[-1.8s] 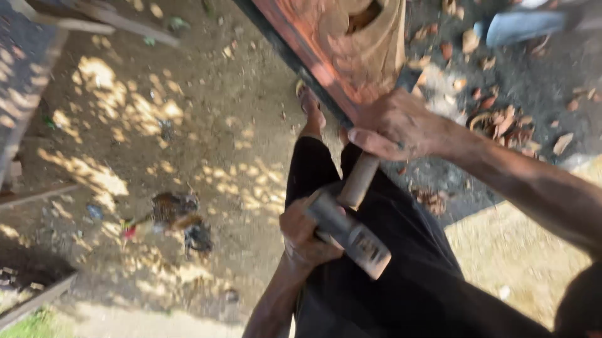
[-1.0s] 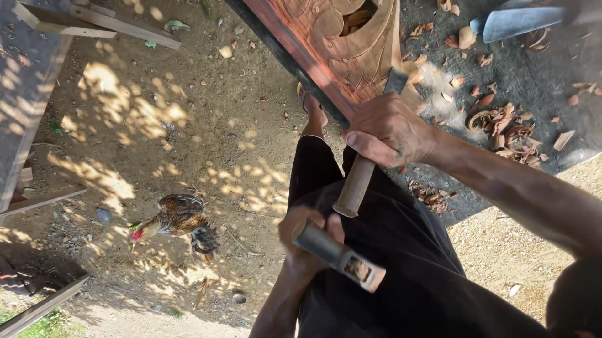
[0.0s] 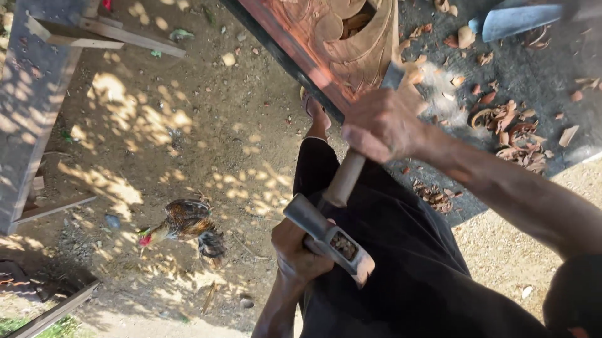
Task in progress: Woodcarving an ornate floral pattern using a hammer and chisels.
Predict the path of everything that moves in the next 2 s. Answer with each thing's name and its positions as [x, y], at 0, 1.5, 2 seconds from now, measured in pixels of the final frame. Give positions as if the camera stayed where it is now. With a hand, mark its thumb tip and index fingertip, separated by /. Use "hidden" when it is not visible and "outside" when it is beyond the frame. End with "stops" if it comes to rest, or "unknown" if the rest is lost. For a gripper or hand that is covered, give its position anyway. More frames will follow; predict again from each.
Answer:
claw hammer: [327, 240] [237, 160] [114, 82]
chisel with thick brown wooden handle: [362, 146] [358, 187] [315, 134]
left hand: [335, 230]/[326, 225] [250, 182]/[239, 184] [128, 106]/[123, 108]
right hand: [347, 134]/[367, 140] [325, 196]/[364, 187] [294, 137]/[322, 133]

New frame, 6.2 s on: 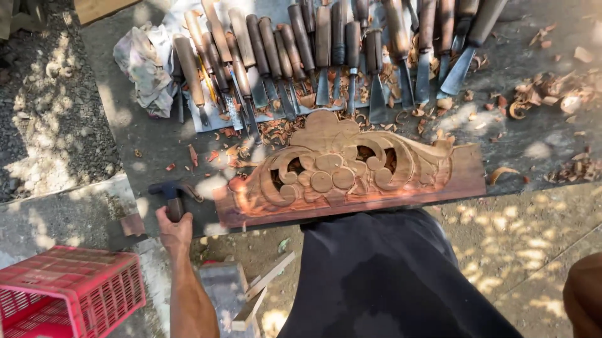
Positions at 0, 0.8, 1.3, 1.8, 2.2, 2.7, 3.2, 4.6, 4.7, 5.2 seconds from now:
claw hammer: [174, 200] [178, 202] [178, 200] [175, 203] [179, 214] [173, 214] [190, 203] [187, 201] [188, 200] [191, 205]
chisel with thick brown wooden handle: hidden hidden hidden hidden hidden hidden hidden outside [463, 39] [437, 71]
left hand: [188, 213]/[168, 206] [194, 216]/[174, 209] [191, 214]/[171, 209] [189, 215]/[174, 213] [194, 224]/[182, 225] [193, 225]/[185, 220] [205, 218]/[193, 217] [202, 217]/[189, 218] [203, 217]/[190, 217] [203, 221]/[192, 222]

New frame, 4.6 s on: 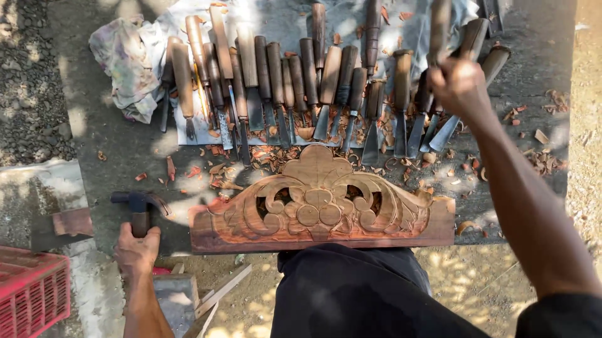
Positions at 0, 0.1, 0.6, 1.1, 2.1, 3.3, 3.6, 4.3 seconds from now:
claw hammer: [139, 212] [140, 211] [146, 217] [150, 224] [156, 226] [138, 212] [136, 207] [145, 213]
chisel with thick brown wooden handle: [439, 52] [434, 91] [411, 116] [409, 105] stops
left hand: [154, 229]/[137, 229] [156, 229]/[138, 228] [155, 234]/[142, 234] [158, 241]/[144, 241] [154, 244]/[139, 241] [142, 234]/[127, 231] [140, 230]/[127, 226] [228, 202]/[222, 200]
right hand: [432, 74]/[437, 89] [428, 107]/[433, 126] [408, 107]/[418, 105] [364, 31]/[384, 10] [181, 92]/[178, 59] [353, 245]/[387, 216] [349, 251]/[383, 220] [387, 279]/[405, 238]

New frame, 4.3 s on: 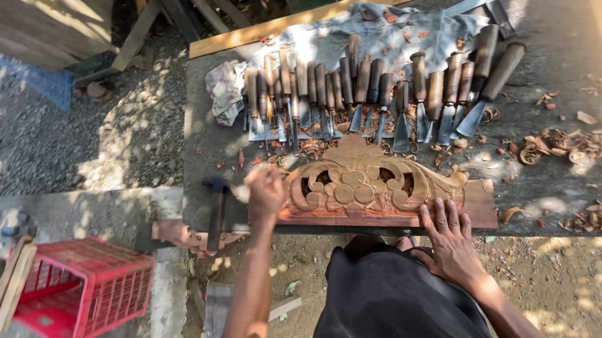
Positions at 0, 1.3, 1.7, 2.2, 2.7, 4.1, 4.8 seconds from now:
wood-handled gouge with flared blade: [361, 92] [381, 201] [356, 209] [333, 209] [352, 194] [352, 191] [353, 189]
left hand: [277, 172]/[273, 172] [335, 215]/[337, 212] [280, 230]/[287, 212] [324, 218]/[324, 206] [357, 163]/[358, 163] [359, 168]/[358, 166] [360, 170]/[360, 165]
right hand: [410, 252]/[421, 205] [369, 207]/[375, 197] [348, 203]/[342, 203] [345, 196]/[329, 203] [362, 202]/[361, 192] [344, 202]/[343, 197] [353, 203]/[353, 188]

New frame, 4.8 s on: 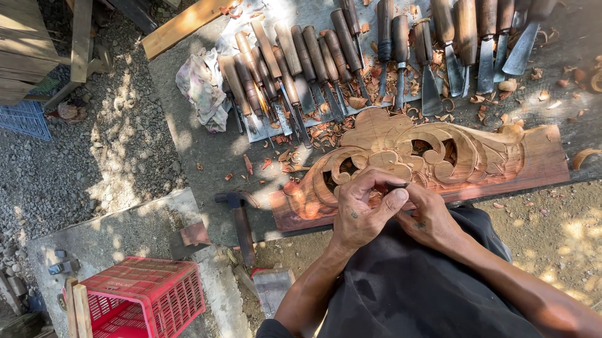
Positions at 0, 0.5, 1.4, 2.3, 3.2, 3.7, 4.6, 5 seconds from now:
wood-handled gouge with flared blade: [391, 197] [395, 202] [347, 242] [337, 237] [338, 218] [335, 224] [333, 227] [323, 193]
left hand: [405, 194]/[403, 183] [403, 188]/[400, 185] [343, 233]/[347, 226] [335, 220]/[336, 214] [331, 203]/[329, 194] [329, 227]/[329, 216] [315, 232]/[323, 219] [316, 193]/[321, 178]
right hand: [393, 210]/[389, 190] [389, 213]/[386, 189] [347, 255]/[355, 236] [336, 256]/[336, 243] [338, 236]/[345, 216] [345, 232]/[347, 215] [342, 228]/[339, 212] [332, 217]/[331, 187]

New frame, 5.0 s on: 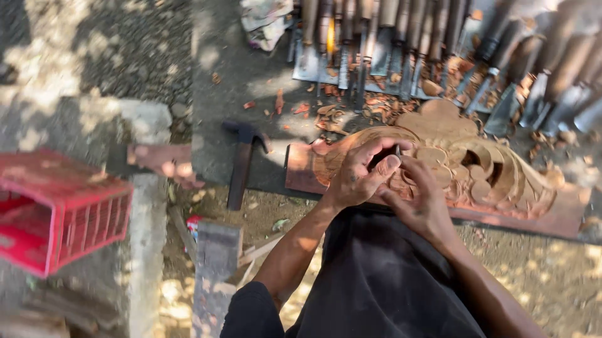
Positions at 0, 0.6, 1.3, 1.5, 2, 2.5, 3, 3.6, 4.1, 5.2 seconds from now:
claw hammer: [244, 152] [244, 152] [244, 152] [244, 152] [244, 152] [244, 152] [244, 152] [244, 152] [244, 152] [246, 137]
wood-handled gouge with flared blade: [393, 161] [404, 158] [380, 168] [380, 170] [412, 157] [431, 172] [442, 169] [441, 173] [461, 179] [496, 188]
left hand: [397, 159]/[406, 144] [430, 154]/[425, 139] [428, 151]/[424, 138] [427, 150]/[420, 136] [431, 156]/[421, 141] [422, 176]/[418, 164] [417, 167]/[420, 152] [418, 155]/[434, 160] [437, 162]/[466, 161] [262, 155]/[239, 133]
right hand: [384, 190]/[397, 159] [430, 160]/[419, 145] [423, 152]/[412, 145] [424, 151]/[412, 144] [435, 160]/[430, 152] [432, 189]/[433, 172] [434, 190]/[441, 154] [438, 192]/[436, 164] [449, 207]/[442, 181] [479, 200]/[481, 188]

